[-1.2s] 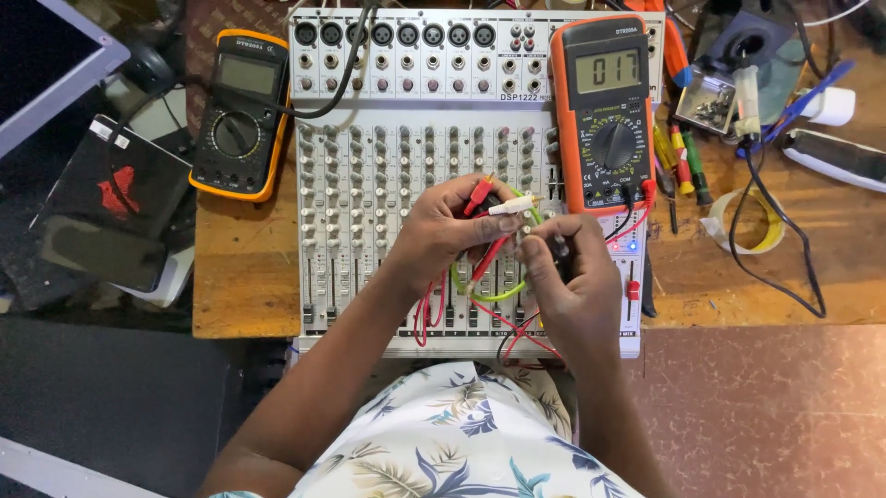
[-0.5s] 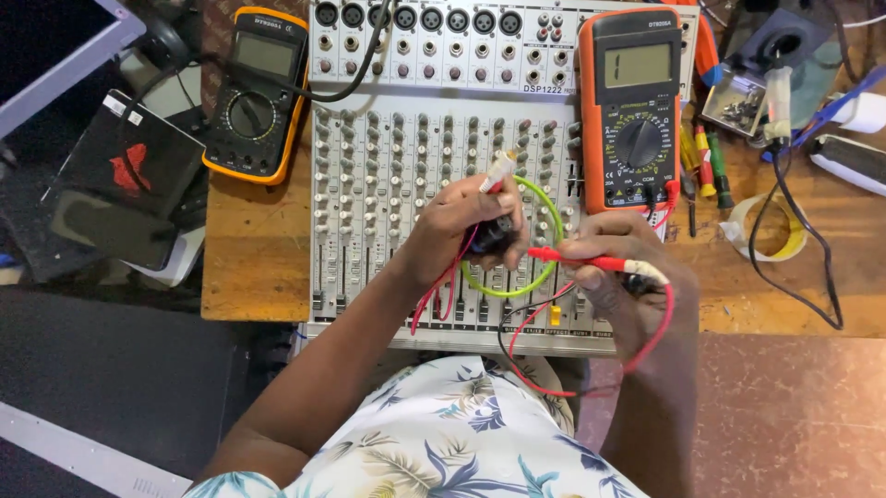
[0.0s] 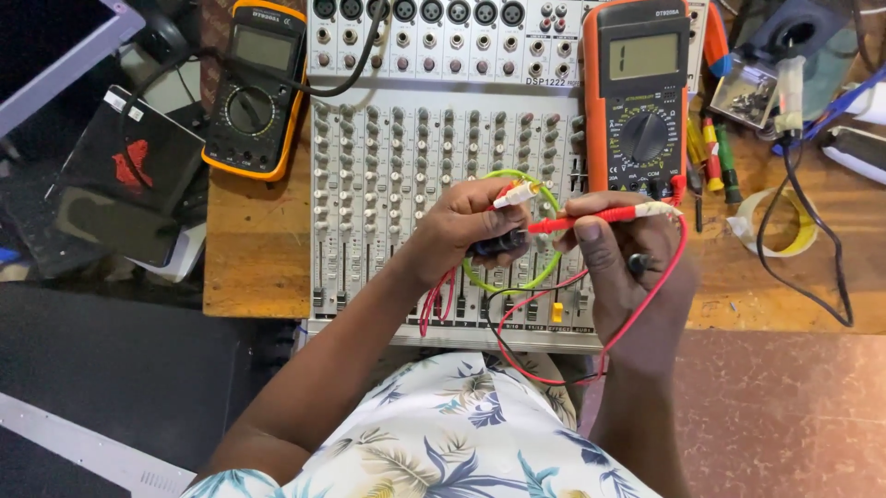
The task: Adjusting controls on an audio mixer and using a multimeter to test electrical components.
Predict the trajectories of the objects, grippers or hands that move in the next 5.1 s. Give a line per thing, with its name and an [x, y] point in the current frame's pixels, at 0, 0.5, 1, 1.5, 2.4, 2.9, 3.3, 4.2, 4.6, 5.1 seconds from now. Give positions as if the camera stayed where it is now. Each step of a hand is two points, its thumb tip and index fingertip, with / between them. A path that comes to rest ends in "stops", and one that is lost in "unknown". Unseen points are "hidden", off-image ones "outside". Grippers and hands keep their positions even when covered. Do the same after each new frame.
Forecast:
green audio cable with red and white RCA plugs: [507, 225] [516, 228] [518, 225] [522, 222] stops
red multimeter probe with lead: [595, 219] [585, 234] [585, 221] stops
black multimeter probe with lead: [637, 263] [614, 233] [597, 209] [596, 216] [593, 218] [591, 215] stops
left hand: [521, 212]/[516, 233] [533, 226]/[549, 217] [533, 212]/[552, 205] stops
right hand: [587, 215]/[574, 210] [590, 234]/[594, 186] [578, 221]/[576, 182] [558, 226]/[555, 187] [576, 225]/[568, 193] [567, 223]/[559, 190] [563, 225]/[556, 189] [573, 227]/[566, 188] [581, 228]/[566, 194] [575, 226]/[568, 183]

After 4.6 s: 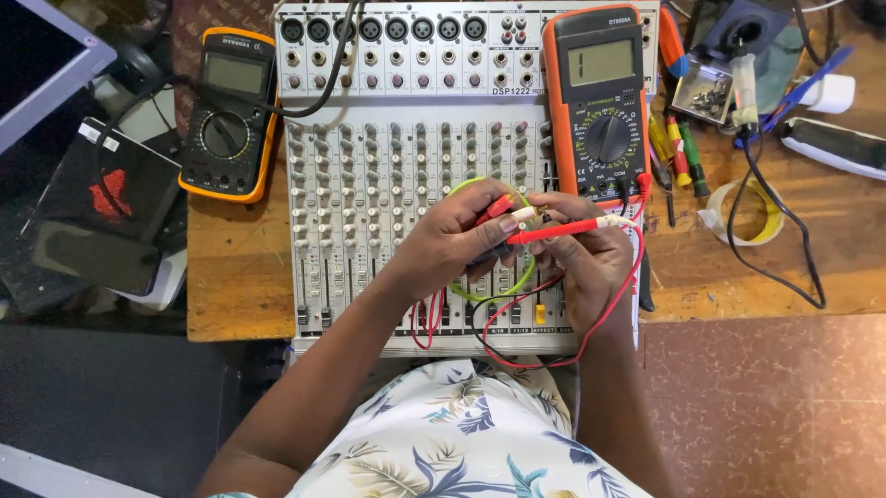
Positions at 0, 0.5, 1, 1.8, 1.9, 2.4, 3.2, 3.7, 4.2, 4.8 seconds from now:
red multimeter probe with lead: [561, 230] [560, 226] [560, 228] [559, 231] [559, 231] [552, 260] [555, 266] [556, 267] [557, 263] [559, 246]
black multimeter probe with lead: [562, 219] [563, 214] [561, 217] [559, 221] [558, 222] [563, 249] [568, 255] [566, 256] [567, 254] hidden
left hand: [514, 219]/[530, 211] [511, 216]/[527, 208] [514, 218]/[529, 214] [512, 219]/[527, 215] [511, 221]/[526, 215] [508, 239]/[520, 254] [513, 245]/[530, 257] [513, 247]/[528, 259] [518, 241]/[536, 253] [512, 226]/[530, 219]
right hand: [553, 233]/[538, 200] [548, 231]/[539, 190] [543, 230]/[535, 195] [547, 231]/[538, 200] [548, 232]/[538, 199] [526, 250]/[516, 201] [529, 239]/[515, 210] [528, 234]/[516, 213] [524, 237]/[518, 216] [540, 248]/[522, 241]

